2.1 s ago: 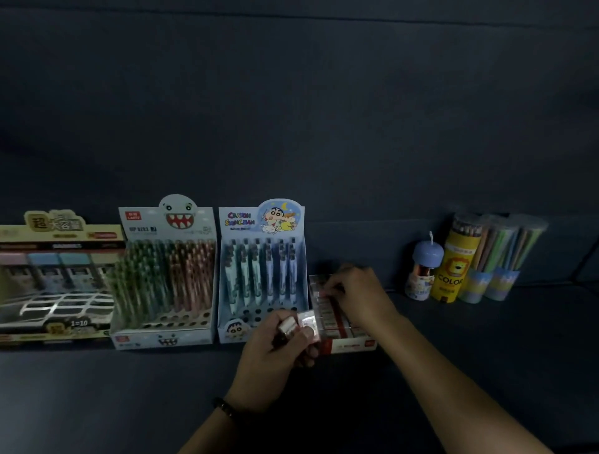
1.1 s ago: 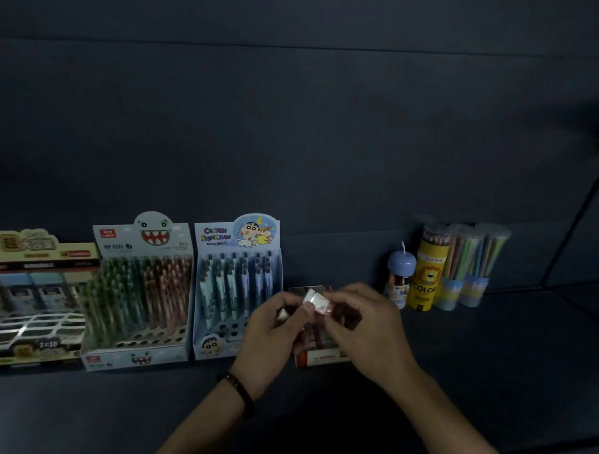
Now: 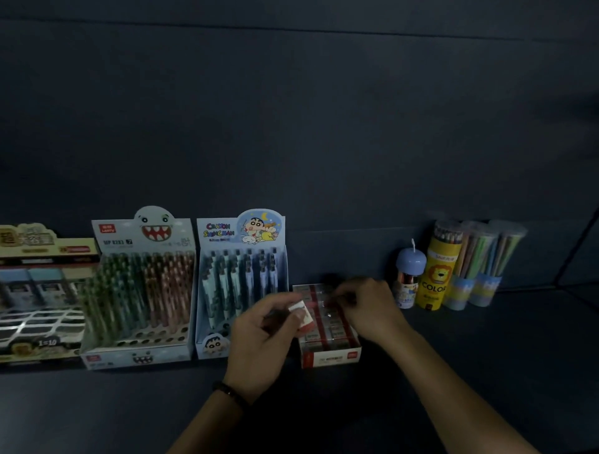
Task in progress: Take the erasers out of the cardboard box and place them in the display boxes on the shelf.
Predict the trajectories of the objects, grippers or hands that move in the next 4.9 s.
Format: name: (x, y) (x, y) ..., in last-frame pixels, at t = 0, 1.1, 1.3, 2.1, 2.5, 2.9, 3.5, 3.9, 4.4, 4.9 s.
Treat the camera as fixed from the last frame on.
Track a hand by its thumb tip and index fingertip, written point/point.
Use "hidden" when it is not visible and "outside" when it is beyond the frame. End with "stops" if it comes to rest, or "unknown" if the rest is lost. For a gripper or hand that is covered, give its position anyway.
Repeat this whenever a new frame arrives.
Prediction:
red and white eraser: (300, 315) (313, 314) hidden hidden hidden hidden hidden hidden hidden hidden
left hand: (298, 313)/(301, 299) (318, 354)/(319, 348) (317, 354)/(318, 349) outside unknown
right hand: (339, 298)/(329, 298) (317, 310)/(311, 306) (318, 311)/(310, 308) outside unknown

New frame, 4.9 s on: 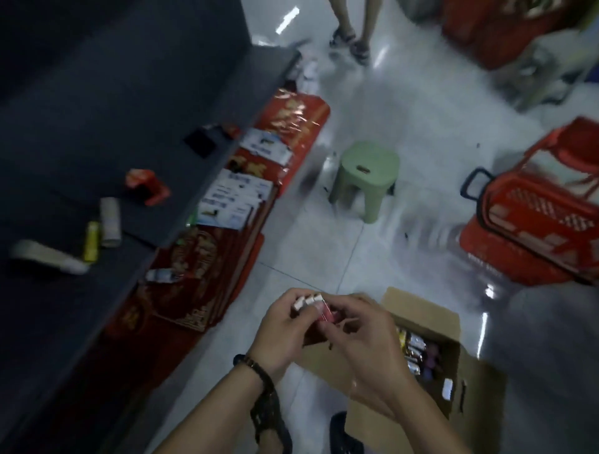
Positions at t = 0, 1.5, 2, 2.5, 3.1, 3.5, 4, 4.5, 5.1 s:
red and white eraser: (323, 308) hidden outside hidden hidden hidden hidden hidden hidden
red and white eraser: (311, 301) hidden hidden hidden hidden hidden outside hidden hidden
red and white eraser: (299, 303) hidden hidden hidden hidden hidden hidden hidden outside

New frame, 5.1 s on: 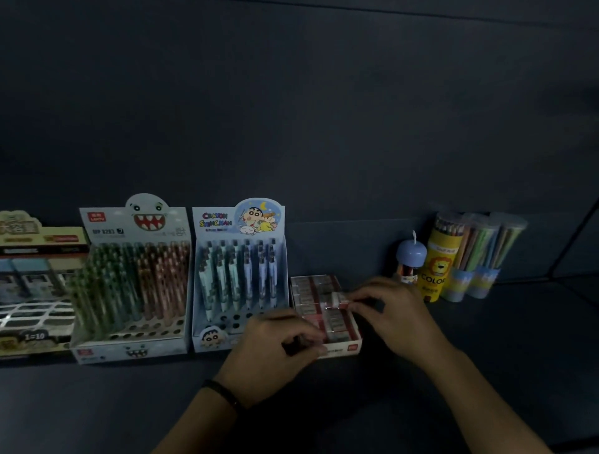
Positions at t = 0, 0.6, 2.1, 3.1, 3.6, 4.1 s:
right hand: (352, 305)/(346, 297) (340, 311)/(334, 313) unknown

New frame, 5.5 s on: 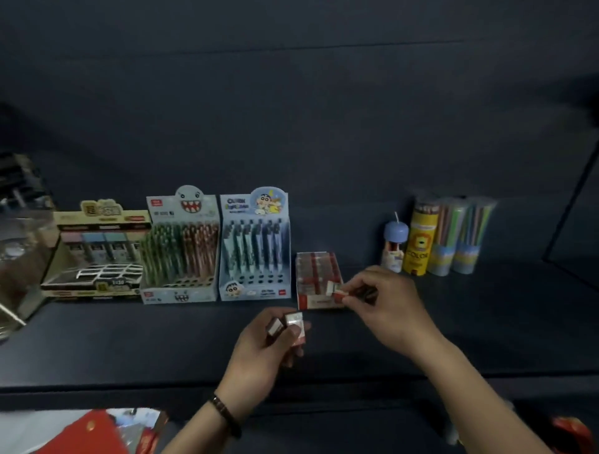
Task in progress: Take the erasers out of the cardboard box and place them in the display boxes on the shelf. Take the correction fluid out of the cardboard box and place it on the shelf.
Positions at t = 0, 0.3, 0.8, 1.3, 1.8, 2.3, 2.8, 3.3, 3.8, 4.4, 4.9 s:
red and white eraser: (335, 291) (312, 281) hidden hidden hidden hidden hidden hidden hidden hidden hidden
red and white eraser: (295, 327) (283, 296) (294, 276) (320, 263) hidden hidden hidden hidden hidden hidden hidden
red and white eraser: (275, 328) (265, 298) (267, 277) (283, 271) (290, 266) (297, 274) (314, 270) (305, 292) hidden hidden hidden
left hand: (294, 325)/(298, 321) (281, 294)/(287, 289) (286, 269)/(291, 274) (299, 265)/(300, 268) (291, 269)/(294, 263) (291, 270)/(290, 270) (299, 280)/(294, 281) (302, 299)/(298, 286) (302, 299)/(297, 289) outside unknown
right hand: (344, 300)/(343, 294) (319, 282)/(315, 280) (323, 279)/(308, 280) (328, 275)/(325, 263) (332, 283)/(327, 281) (338, 273)/(324, 267) (321, 277)/(317, 267) (313, 289)/(306, 290) (345, 291)/(331, 282) outside unknown

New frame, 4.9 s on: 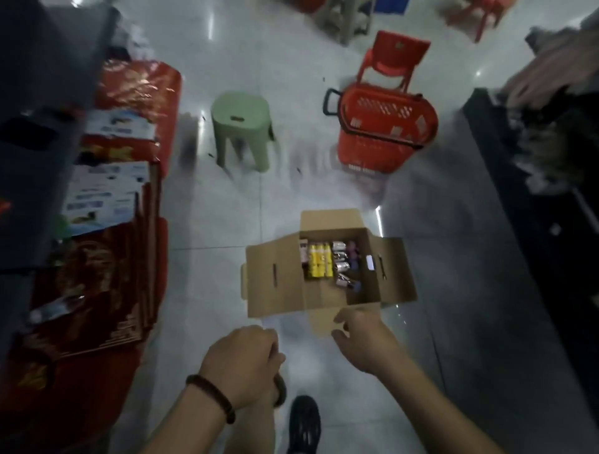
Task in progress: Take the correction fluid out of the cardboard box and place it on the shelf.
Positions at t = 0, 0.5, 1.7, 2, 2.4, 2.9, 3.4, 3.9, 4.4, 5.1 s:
small bottle with blue cap: (347, 267) (347, 267) (343, 261) (311, 224) (183, 126) hidden hidden hidden hidden hidden
small bottle with blue cap: (348, 283) (348, 283) (355, 273) (342, 229) (243, 106) hidden hidden hidden hidden hidden
left hand: (285, 349)/(274, 357) (338, 285)/(338, 286) (347, 266)/(341, 268) (319, 233)/(314, 233) (185, 133)/(196, 130) unknown
right hand: (331, 330)/(334, 321) (345, 285)/(347, 285) (353, 277)/(359, 279) (341, 238)/(337, 232) (246, 121)/(227, 108) unknown

